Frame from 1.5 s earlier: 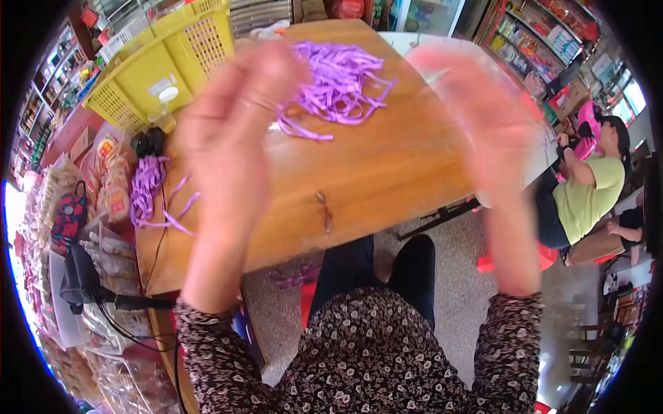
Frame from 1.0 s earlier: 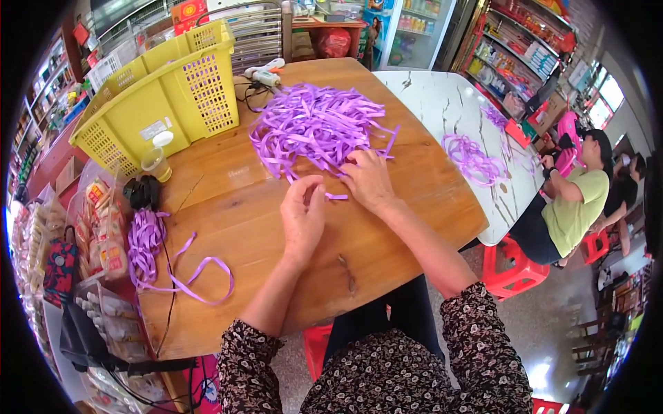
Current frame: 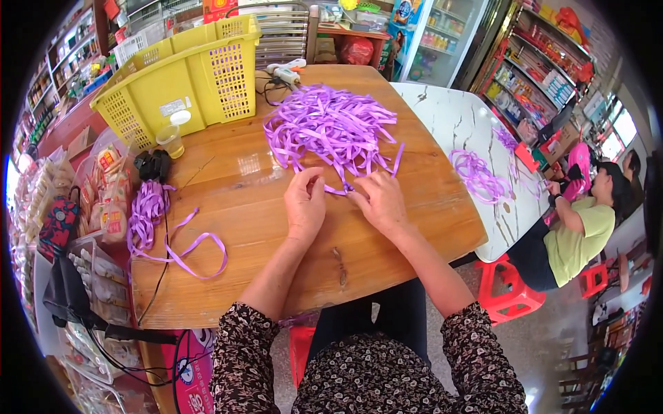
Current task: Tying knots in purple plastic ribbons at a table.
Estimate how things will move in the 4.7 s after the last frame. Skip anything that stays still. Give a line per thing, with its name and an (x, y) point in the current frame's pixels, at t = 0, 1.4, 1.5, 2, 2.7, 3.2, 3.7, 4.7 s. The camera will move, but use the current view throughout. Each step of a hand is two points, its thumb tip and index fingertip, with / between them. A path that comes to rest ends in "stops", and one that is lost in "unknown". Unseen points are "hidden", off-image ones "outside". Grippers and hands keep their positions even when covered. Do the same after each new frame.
large pile of purple ribbons: (329, 124) (332, 120) (323, 124) (319, 124) (300, 121) (300, 121) (290, 120) (289, 131)
single purple ribbon strand: (345, 190) (378, 187) (379, 186) (501, 177) (426, 156) (438, 160) (440, 158) (390, 201)
left hand: (322, 180)/(321, 171) (353, 148)/(355, 128) (364, 138)/(365, 117) (353, 149)/(352, 131) (382, 167)/(397, 134) (374, 193)/(381, 166) (303, 162)/(295, 145) (381, 198)/(382, 174)
right hand: (353, 194)/(357, 186) (380, 188)/(381, 183) (387, 190)/(387, 184) (523, 183)/(526, 177) (436, 161)/(434, 146) (454, 168)/(453, 156) (464, 160)/(462, 150) (406, 207)/(405, 199)

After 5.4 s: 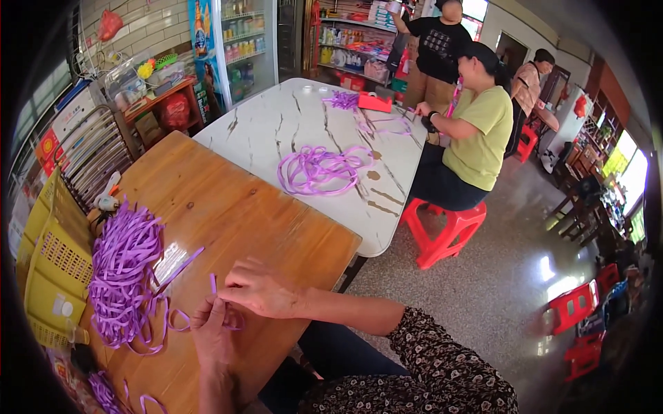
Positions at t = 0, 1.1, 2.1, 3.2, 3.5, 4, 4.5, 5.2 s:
right hand: (235, 300)/(227, 295) (247, 292)/(228, 282) (232, 304)/(218, 296) (245, 303)/(229, 297) (245, 303)/(224, 300) (239, 302)/(230, 294) (231, 292)/(232, 292) (238, 300)/(229, 296)

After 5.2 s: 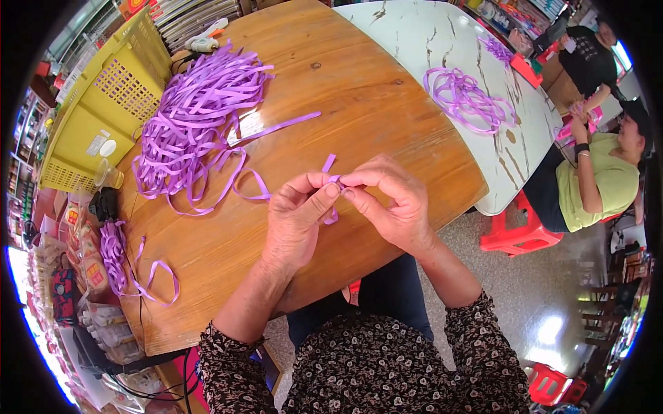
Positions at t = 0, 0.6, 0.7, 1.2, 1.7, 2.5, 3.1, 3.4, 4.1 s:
single purple ribbon strand: (334, 182) (344, 186) (342, 186) (338, 190) (334, 201) (319, 180) (287, 204) (258, 185) (324, 165)
left hand: (330, 187)/(333, 181) (344, 196)/(343, 183) (340, 196)/(341, 185) (340, 192)/(340, 185) (344, 200)/(347, 198) (300, 179)/(304, 178) (210, 179)/(216, 177) (166, 186)/(166, 184) (283, 176)/(284, 170)
right hand: (352, 190)/(348, 181) (361, 183)/(363, 180) (362, 182)/(364, 178) (360, 189)/(359, 171) (380, 199)/(374, 191) (303, 236)/(293, 178) (338, 197)/(331, 188) (334, 169)/(325, 161) (361, 154)/(353, 147)

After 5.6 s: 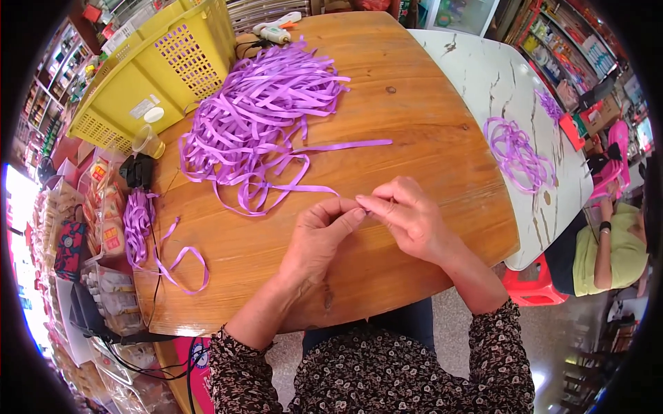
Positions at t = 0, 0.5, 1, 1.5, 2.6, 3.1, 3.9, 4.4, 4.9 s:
left hand: (359, 210)/(363, 206) (347, 204)/(351, 207) (354, 209)/(353, 208) (351, 210)/(351, 206) (367, 213)/(368, 210) (358, 213)/(362, 212) (365, 216)/(362, 214) (362, 213)/(359, 210) (367, 224)/(364, 215)
right hand: (379, 210)/(363, 201) (383, 206)/(377, 185) (379, 214)/(366, 204) (380, 213)/(370, 207) (376, 211)/(371, 197) (376, 220)/(363, 210) (382, 217)/(385, 199) (375, 212)/(378, 209) (379, 210)/(380, 212)

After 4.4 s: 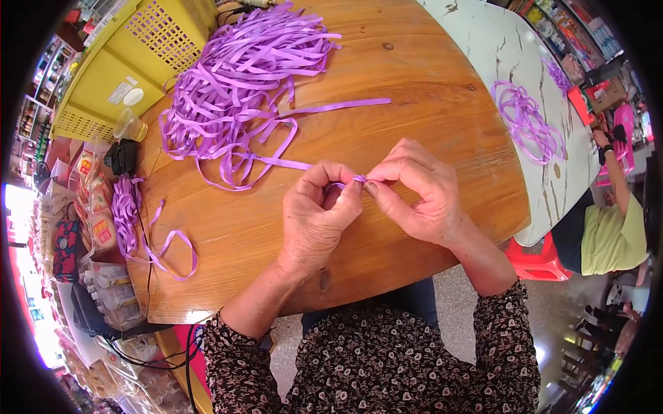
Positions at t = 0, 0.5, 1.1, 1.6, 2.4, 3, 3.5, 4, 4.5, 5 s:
single purple ribbon strand: (358, 180) (367, 186) (363, 186) (360, 187) (362, 188) (372, 194) (377, 190) (375, 186) (362, 187) (351, 175)
left hand: (358, 183)/(355, 181) (365, 196)/(361, 186) (358, 190)/(358, 187) (354, 189)/(356, 183) (354, 192)/(361, 184) (361, 197)/(365, 188) (368, 200)/(365, 187) (362, 190)/(360, 186) (356, 185)/(353, 181) (340, 176)/(340, 174)
right hand: (373, 183)/(377, 179) (378, 181)/(380, 182) (375, 183)/(371, 181) (371, 193)/(371, 182) (373, 196)/(374, 183) (383, 200)/(389, 192) (388, 191)/(392, 180) (393, 179)/(390, 167) (378, 194)/(374, 176) (394, 173)/(395, 144)

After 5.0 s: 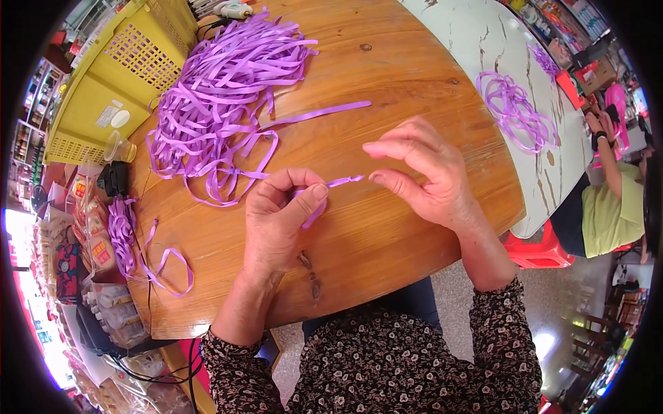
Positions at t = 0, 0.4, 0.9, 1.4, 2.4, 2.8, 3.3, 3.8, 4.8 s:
single purple ribbon strand: (331, 184) (340, 192) (355, 164) (388, 127) (386, 141) (345, 180) (366, 160) (369, 169) (338, 218)
left hand: (321, 186)/(321, 184) (330, 193)/(328, 190) (333, 189)/(331, 178) (285, 174)/(284, 158) (329, 199)/(328, 204) (288, 200)/(292, 201) (213, 219)/(211, 214) (167, 231)/(170, 225) (286, 201)/(288, 186)
right hand: (376, 178)/(374, 148) (361, 198)/(355, 179) (404, 150)/(403, 142) (533, 99)/(528, 94) (340, 206)/(328, 190) (414, 172)/(415, 169) (522, 128)/(519, 123) (566, 131)/(562, 127) (371, 176)/(361, 144)

